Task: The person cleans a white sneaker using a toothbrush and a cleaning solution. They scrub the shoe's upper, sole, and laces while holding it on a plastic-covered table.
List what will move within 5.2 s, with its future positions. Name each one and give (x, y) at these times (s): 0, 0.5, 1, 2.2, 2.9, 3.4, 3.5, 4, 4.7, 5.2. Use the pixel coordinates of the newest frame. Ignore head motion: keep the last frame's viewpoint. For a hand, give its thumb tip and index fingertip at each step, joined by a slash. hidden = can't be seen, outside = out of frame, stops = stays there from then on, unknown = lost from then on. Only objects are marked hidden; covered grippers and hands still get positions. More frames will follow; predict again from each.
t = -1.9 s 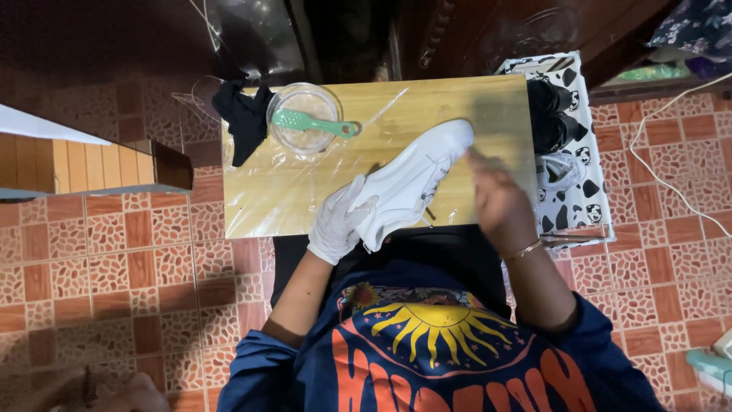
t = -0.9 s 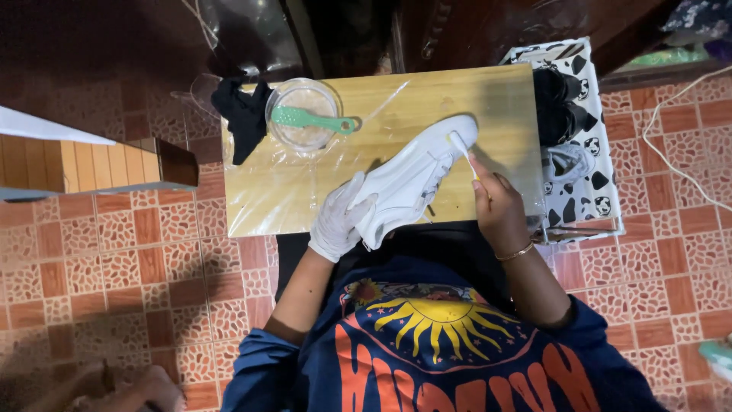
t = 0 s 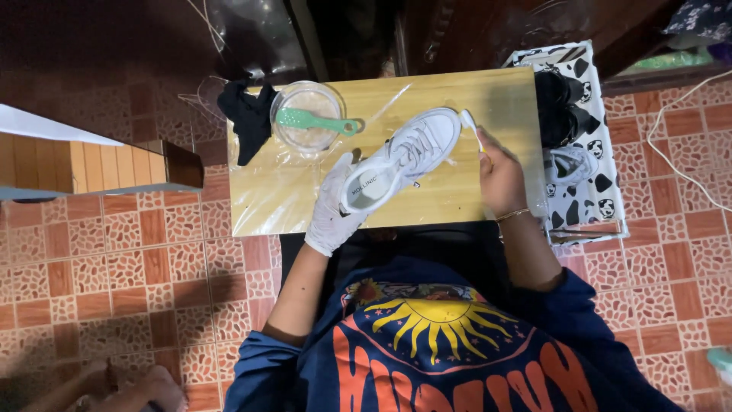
white sneaker: (401, 160) (401, 159) (398, 156) (407, 190) (409, 187) (408, 188) (409, 189) (412, 187) (410, 189) (407, 180)
yellow and white toothbrush: (478, 138) (477, 147) (473, 163) (404, 180) (444, 163) (468, 161) (487, 156) (455, 180) (425, 175) (369, 218)
left hand: (377, 202)/(348, 153) (375, 204)/(348, 158) (372, 207)/(344, 157) (376, 215)/(356, 177) (375, 208)/(379, 199) (374, 210)/(354, 173) (375, 210)/(354, 175) (377, 214)/(379, 202) (374, 213)/(358, 178) (373, 216)/(353, 176)
right hand: (484, 155)/(479, 129) (482, 163)/(477, 140) (479, 178)/(468, 156) (425, 197)/(404, 176) (459, 182)/(447, 158) (477, 180)/(479, 173) (496, 172)/(488, 150) (463, 203)/(462, 203) (443, 191)/(432, 170) (387, 227)/(371, 210)

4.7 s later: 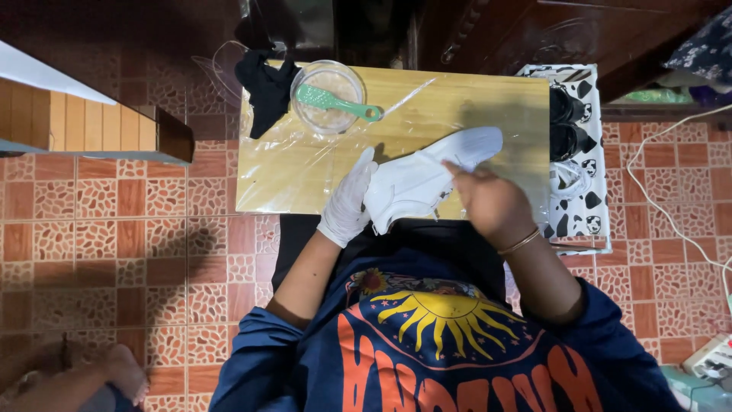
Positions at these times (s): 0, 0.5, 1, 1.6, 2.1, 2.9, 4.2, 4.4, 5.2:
white sneaker: (426, 179) (425, 169) (410, 179) (417, 148) (457, 142) (461, 130) (454, 124) stops
yellow and white toothbrush: (441, 167) (384, 202) (355, 79) (470, 128) (500, 175) (499, 170) (466, 160) (504, 154) (515, 144)
left hand: (386, 198)/(376, 162) (385, 202)/(371, 159) (389, 207)/(373, 159) (405, 193)/(388, 150) (436, 103)/(468, 93) (443, 107)/(468, 104) (445, 115)/(455, 115) (442, 118)/(449, 119) (452, 130)/(446, 128)
right hand: (458, 184)/(448, 163) (401, 213)/(386, 194) (385, 99)/(363, 80) (478, 150)/(479, 134) (502, 195)/(508, 172) (496, 183)/(502, 167) (484, 191)/(479, 171) (510, 174)/(508, 154) (521, 165)/(522, 145)

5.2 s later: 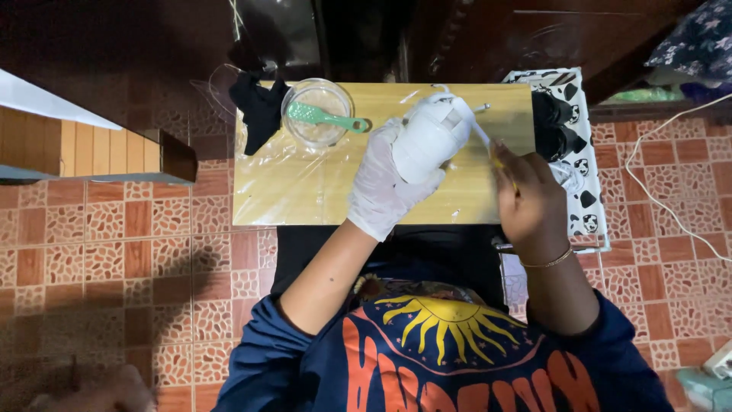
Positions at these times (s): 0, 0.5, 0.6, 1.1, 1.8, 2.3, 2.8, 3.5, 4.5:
white sneaker: (432, 136) (430, 136) (431, 136) (429, 135) (427, 135) (409, 144) (400, 160) (379, 162) (372, 161)
yellow and white toothbrush: (489, 149) (474, 162) (484, 164) (454, 177) (466, 172) (455, 181) (435, 209) (430, 190) (447, 164)
left hand: (428, 139)/(426, 137) (430, 145)/(421, 140) (429, 144)/(419, 140) (430, 147)/(412, 141) (433, 153)/(404, 143) (413, 163)/(380, 149) (400, 180)/(362, 163) (368, 192)/(353, 186) (365, 189)/(355, 187)
right hand: (496, 169)/(495, 149) (476, 182)/(473, 168) (486, 179)/(483, 160) (467, 198)/(461, 181) (471, 189)/(469, 172) (461, 197)/(459, 181) (442, 223)/(439, 209) (433, 204)/(432, 187) (450, 180)/(449, 163)

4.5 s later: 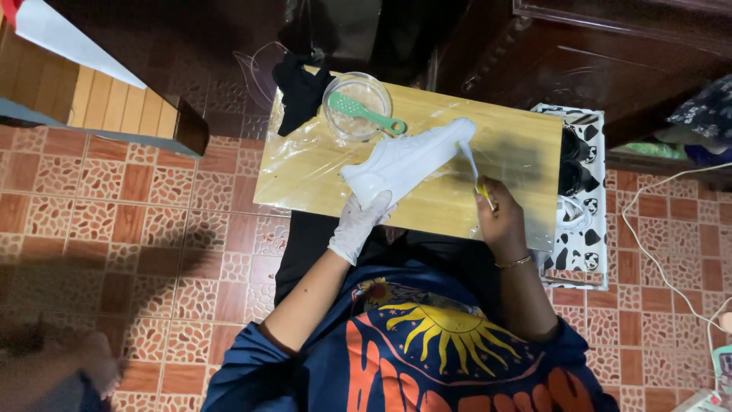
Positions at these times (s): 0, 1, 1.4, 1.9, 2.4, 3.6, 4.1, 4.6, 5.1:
white sneaker: (407, 161) (427, 175) (430, 178) (432, 184) (433, 177) (423, 172) (420, 167) (431, 152) (424, 153)
yellow and white toothbrush: (477, 177) (491, 183) (493, 183) (494, 187) (506, 162) (400, 91) (445, 103) (435, 209) (447, 186)
left hand: (397, 187)/(383, 184) (415, 203)/(401, 173) (395, 188)/(383, 154) (393, 197)/(385, 161) (400, 183)/(384, 151) (409, 206)/(395, 182) (407, 200)/(389, 153) (417, 176)/(372, 150) (416, 174)/(371, 150)
right hand: (478, 194)/(479, 178) (494, 202)/(495, 186) (495, 199)/(499, 178) (495, 204)/(496, 186) (508, 186)/(510, 166) (432, 104)/(407, 95) (453, 129)/(453, 108) (445, 230)/(440, 210) (453, 206)/(449, 182)

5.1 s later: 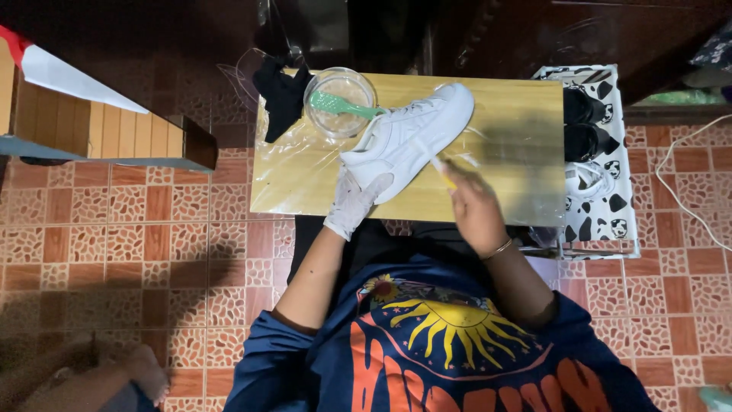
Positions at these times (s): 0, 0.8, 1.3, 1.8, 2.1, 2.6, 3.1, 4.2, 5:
white sneaker: (409, 137) (426, 150) (416, 146) (419, 148) (419, 146) (420, 142) (423, 148) (417, 156) (418, 157)
yellow and white toothbrush: (439, 167) (451, 182) (470, 168) (479, 159) (415, 212) (427, 187) (421, 191) (472, 132) (471, 116)
left hand: (402, 160)/(358, 142) (359, 159)/(393, 160) (404, 184)/(360, 148) (410, 195)/(361, 156) (403, 191)/(355, 155) (406, 180)/(371, 156) (416, 180)/(389, 134) (385, 196)/(393, 183) (385, 192)/(393, 179)
right hand: (449, 187)/(440, 163) (452, 200)/(449, 175) (475, 186)/(472, 160) (484, 173)/(480, 152) (431, 231)/(420, 212) (438, 202)/(429, 184) (442, 210)/(429, 194) (483, 153)/(475, 132) (481, 140)/(473, 119)

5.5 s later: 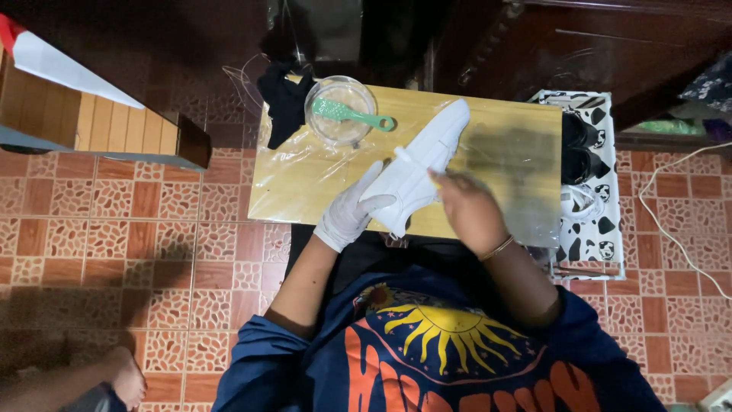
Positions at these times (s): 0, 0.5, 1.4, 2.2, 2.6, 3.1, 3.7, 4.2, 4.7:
yellow and white toothbrush: (426, 172) (413, 188) (420, 188) (410, 205) (415, 189) (424, 193) (441, 172) (445, 160) (424, 174)
left hand: (391, 211)/(386, 175) (387, 205)/(394, 195) (384, 208)/(392, 196) (384, 210)/(393, 200) (381, 210)/(390, 197) (379, 219)/(389, 191) (381, 218)/(388, 190) (381, 220)/(391, 195) (378, 222)/(392, 197)
right hand: (442, 190)/(430, 174) (431, 208)/(418, 188) (431, 204)/(419, 185) (427, 216)/(409, 202) (428, 207)/(415, 189) (439, 208)/(426, 188) (455, 188)/(444, 164) (456, 175)/(447, 154) (438, 191)/(426, 173)

